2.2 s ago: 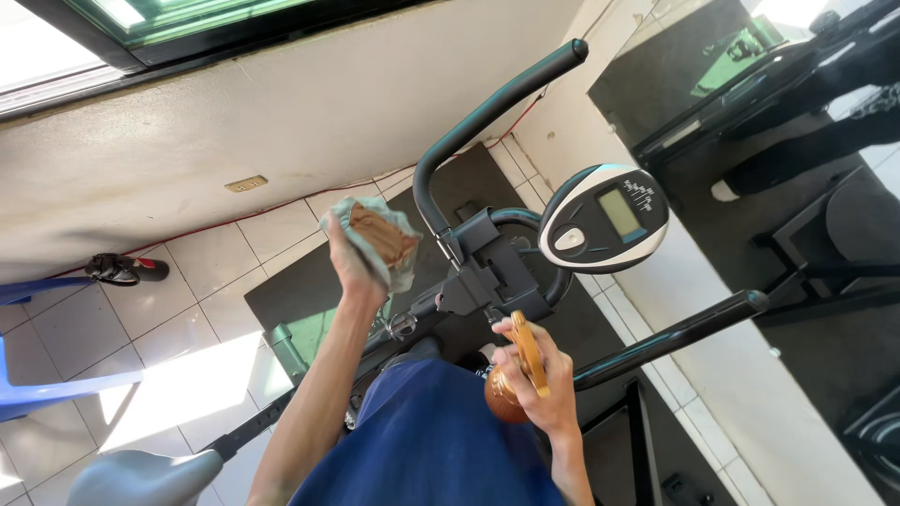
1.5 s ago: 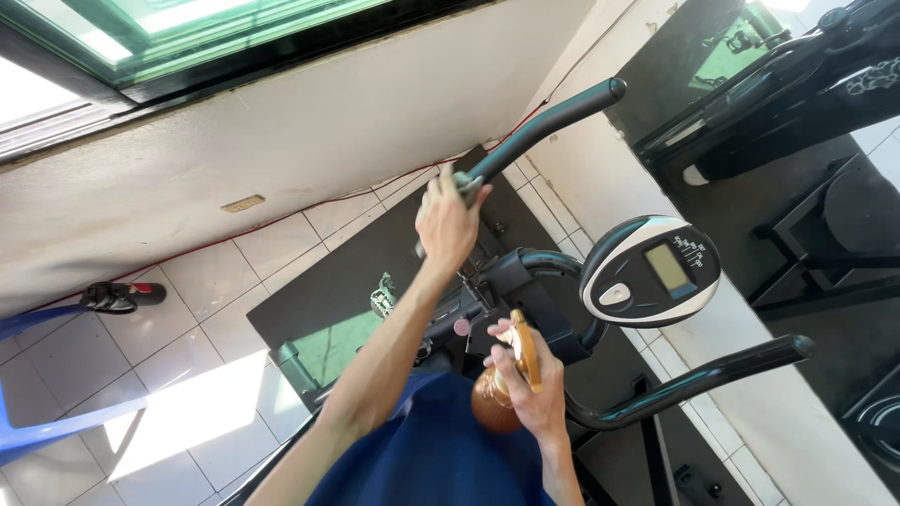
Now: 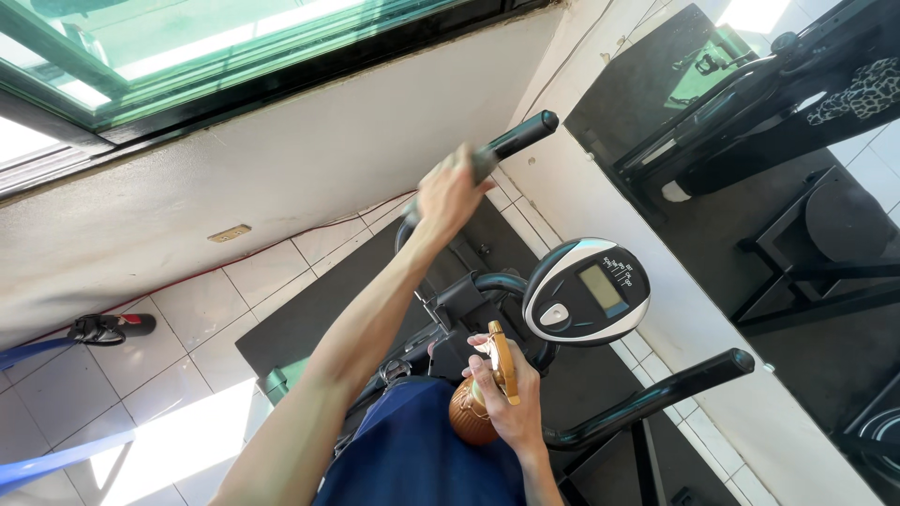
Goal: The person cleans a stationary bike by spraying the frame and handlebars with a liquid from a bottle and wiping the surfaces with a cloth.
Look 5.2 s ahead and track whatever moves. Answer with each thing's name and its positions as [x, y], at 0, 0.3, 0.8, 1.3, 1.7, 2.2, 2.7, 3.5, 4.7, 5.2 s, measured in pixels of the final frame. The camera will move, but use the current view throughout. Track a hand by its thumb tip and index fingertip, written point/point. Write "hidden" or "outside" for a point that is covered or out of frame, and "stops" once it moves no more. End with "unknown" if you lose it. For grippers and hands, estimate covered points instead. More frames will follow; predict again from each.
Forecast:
grey and brown cleaning cloth: [461, 174] [543, 129] [543, 124] [411, 249] [405, 252] [453, 298] [469, 279] [517, 339] [455, 360] [392, 344]
amber spray bottle: [482, 394] [480, 399] [465, 401] [457, 391] [473, 396] [516, 444] [510, 446] [521, 455] [526, 461] [509, 473]
left hand: [494, 192]/[470, 170] [570, 117]/[593, 98] [559, 147]/[547, 127] [430, 248]/[413, 245] [422, 238]/[405, 242] [455, 339]/[482, 306] [475, 308]/[497, 269] [549, 399]/[562, 361] [439, 398]/[479, 382] [399, 331]/[387, 324]
right hand: [474, 367]/[474, 351] [470, 374]/[472, 358] [453, 377]/[455, 358] [444, 368]/[445, 355] [459, 371]/[460, 355] [519, 413]/[522, 395] [509, 417]/[513, 399] [526, 427]/[532, 412] [535, 433]/[546, 418] [519, 447]/[529, 431]

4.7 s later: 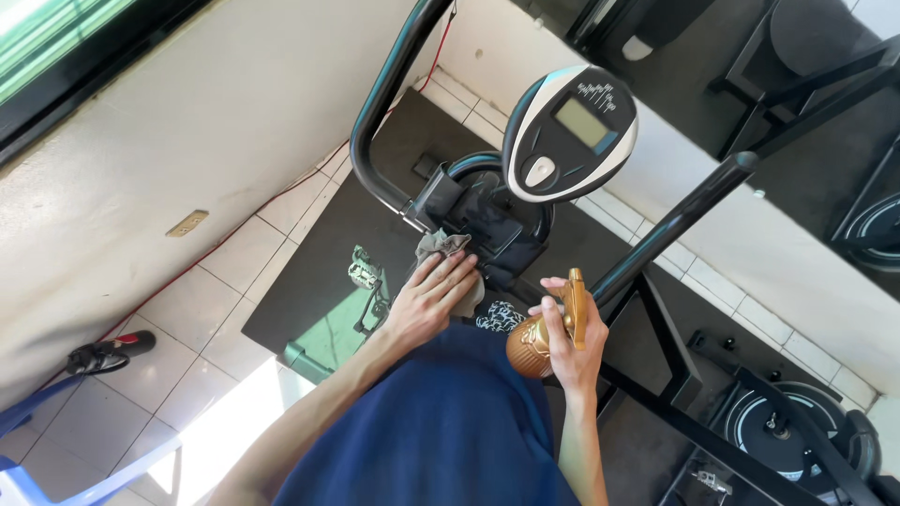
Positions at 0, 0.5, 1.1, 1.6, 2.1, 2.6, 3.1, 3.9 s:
grey and brown cleaning cloth: [449, 267] [380, 271] [440, 268] [476, 252] [502, 256] [464, 300] [413, 348] [403, 460]
amber spray bottle: [546, 335] [532, 351] [593, 349] [596, 364] [612, 360] [595, 360] [582, 362] [587, 410]
left hand: [444, 308]/[479, 280] [382, 256]/[368, 254] [447, 301]/[453, 261] [504, 266]/[505, 238] [547, 298]/[556, 256] [442, 313]/[452, 312] [402, 358]/[401, 346] [401, 465]/[404, 458]
right hand: [547, 306]/[554, 290] [536, 324]/[540, 308] [580, 326]/[581, 305] [575, 347]/[572, 323] [593, 343]/[591, 320] [577, 341]/[574, 320] [559, 353]/[554, 332] [566, 394]/[562, 377]

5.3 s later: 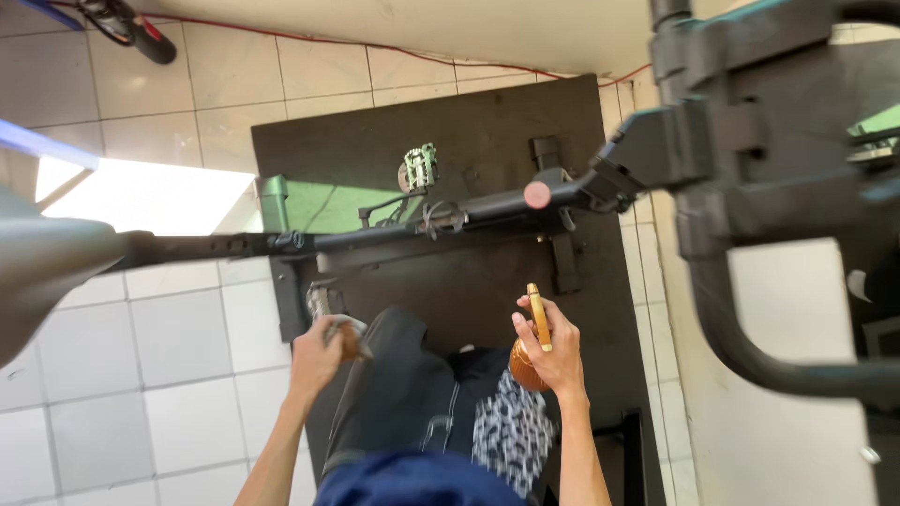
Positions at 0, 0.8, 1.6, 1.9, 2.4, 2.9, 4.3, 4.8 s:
grey and brown cleaning cloth: [347, 339] [422, 296] [374, 265] [378, 262] [334, 259] [350, 262] [445, 242] [537, 227]
amber spray bottle: [533, 347] [481, 275] [497, 294] [507, 310] [509, 326] [521, 343] [557, 375] [550, 358]
left hand: [341, 342]/[346, 327] [446, 306]/[448, 293] [376, 260]/[376, 235] [369, 254]/[370, 244] [325, 268]/[322, 249] [324, 268]/[331, 263] [460, 254]/[460, 234] [550, 244]/[561, 231]
right hand: [516, 325]/[524, 312] [476, 267]/[474, 255] [481, 288]/[480, 272] [493, 301]/[492, 287] [495, 314]/[499, 301] [512, 329]/[518, 312] [547, 360]/[552, 344] [543, 344]/[545, 326]

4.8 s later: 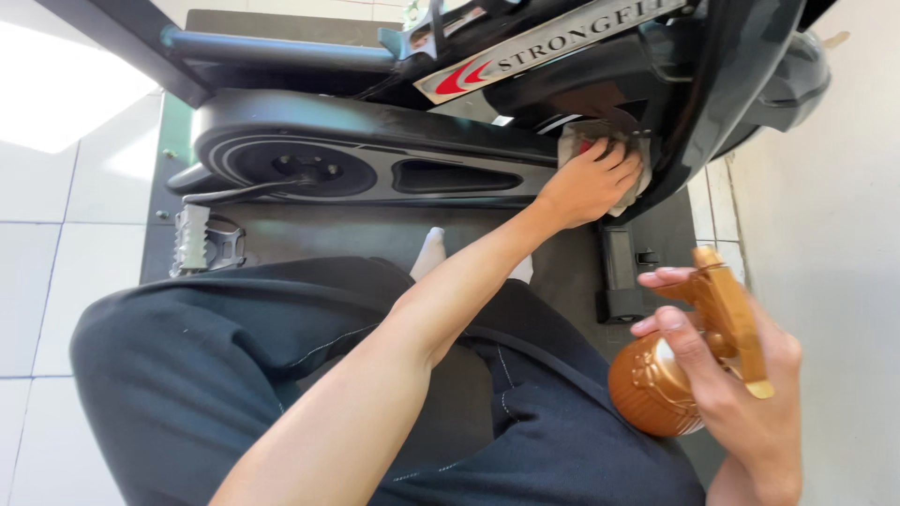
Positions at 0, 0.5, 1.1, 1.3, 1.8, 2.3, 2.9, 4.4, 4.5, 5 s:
grey and brown cleaning cloth: [605, 162] [300, 124] [413, 128] [280, 105] [210, 117] [178, 154] [161, 48] [350, 139] [420, 144] [497, 154]
amber spray bottle: [682, 358] [709, 378] [686, 373] [690, 380] [649, 385] [616, 363] [545, 320] [650, 343] [674, 338] [690, 331]
left hand: [625, 193]/[649, 168] [310, 179]/[319, 125] [403, 160]/[448, 134] [273, 148]/[303, 102] [194, 147]/[218, 150] [171, 159]/[175, 130] [194, 84]/[170, 26] [337, 190]/[384, 181] [399, 195]/[446, 186] [455, 192]/[504, 193]
right hand: [665, 320]/[667, 283] [704, 334]/[713, 305] [677, 349]/[685, 311] [681, 348]/[680, 312] [608, 378]/[601, 335] [586, 353]/[579, 319] [526, 331]/[507, 301] [605, 337]/[619, 294] [623, 321]/[642, 293] [641, 299]/[657, 288]

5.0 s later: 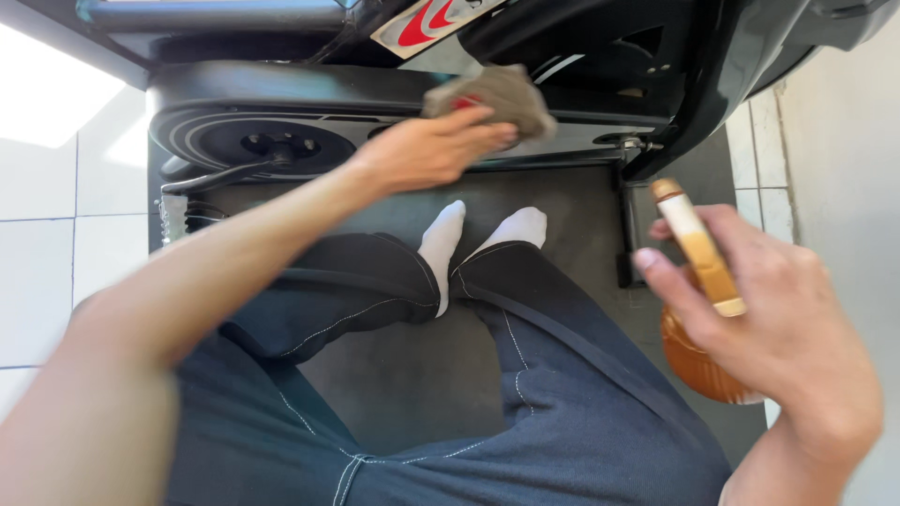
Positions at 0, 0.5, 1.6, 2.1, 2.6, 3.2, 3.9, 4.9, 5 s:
grey and brown cleaning cloth: [491, 108] [469, 104] [199, 158] [526, 139] [448, 151] [422, 172] [479, 167] [335, 191] [335, 198]
amber spray bottle: [706, 306] [692, 314] [850, 377] [686, 343] [619, 342] [585, 353] [559, 347] [563, 325] [571, 325]
left hand: [447, 156]/[501, 153] [463, 152]/[505, 139] [166, 161]/[160, 160] [522, 192]/[547, 175] [438, 165]/[462, 158] [410, 199]/[442, 192] [454, 197]/[491, 182] [330, 227]/[352, 189] [329, 241]/[348, 191]
right hand: [647, 271]/[669, 257] [634, 273]/[659, 285] [825, 296]/[836, 219] [637, 323]/[631, 287] [582, 319]/[579, 310] [557, 332]/[553, 322] [532, 333]/[528, 321] [543, 336]/[543, 319] [550, 337]/[553, 313]

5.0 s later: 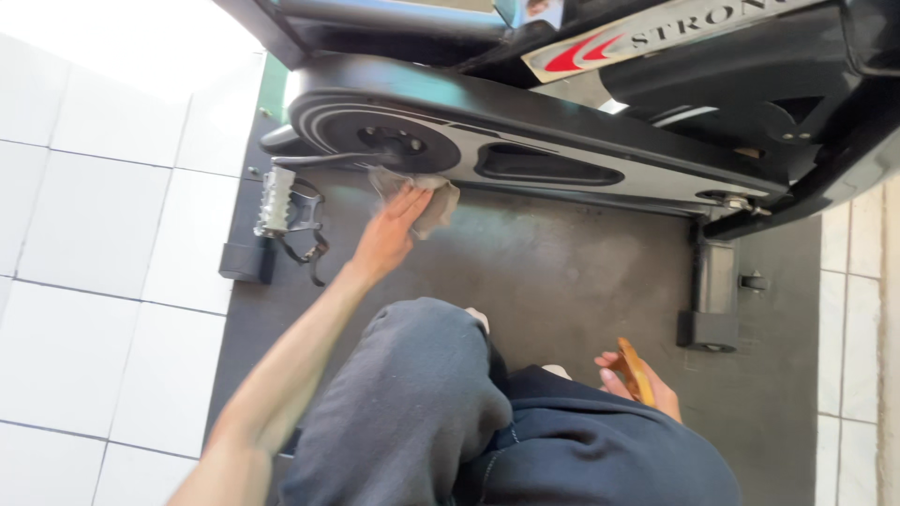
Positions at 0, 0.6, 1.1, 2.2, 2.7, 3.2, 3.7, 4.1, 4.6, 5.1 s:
grey and brown cleaning cloth: [418, 200] [448, 211] [305, 260] [311, 277] [300, 281] [372, 222] [788, 54] [761, 60] [752, 58] [673, 68]
amber spray bottle: [631, 374] [671, 390] [678, 405] [672, 401] [666, 399] [803, 453] [713, 400] [647, 363] [608, 349] [701, 319]
left hand: [402, 239]/[432, 195] [434, 243]/[470, 203] [222, 244]/[292, 222] [305, 236]/[310, 241] [302, 240]/[303, 253] [373, 229]/[364, 194] [827, 99]/[865, 76] [768, 127]/[849, 101] [722, 116]/[789, 97] [629, 104]/[713, 105]
right hand: [607, 381]/[612, 357] [641, 385]/[642, 371] [650, 405]/[651, 396] [646, 403]/[647, 394] [643, 401]/[645, 391] [785, 418]/[783, 396] [668, 343]/[693, 339] [617, 362]/[646, 328] [577, 359]/[620, 311] [653, 299]/[673, 295]

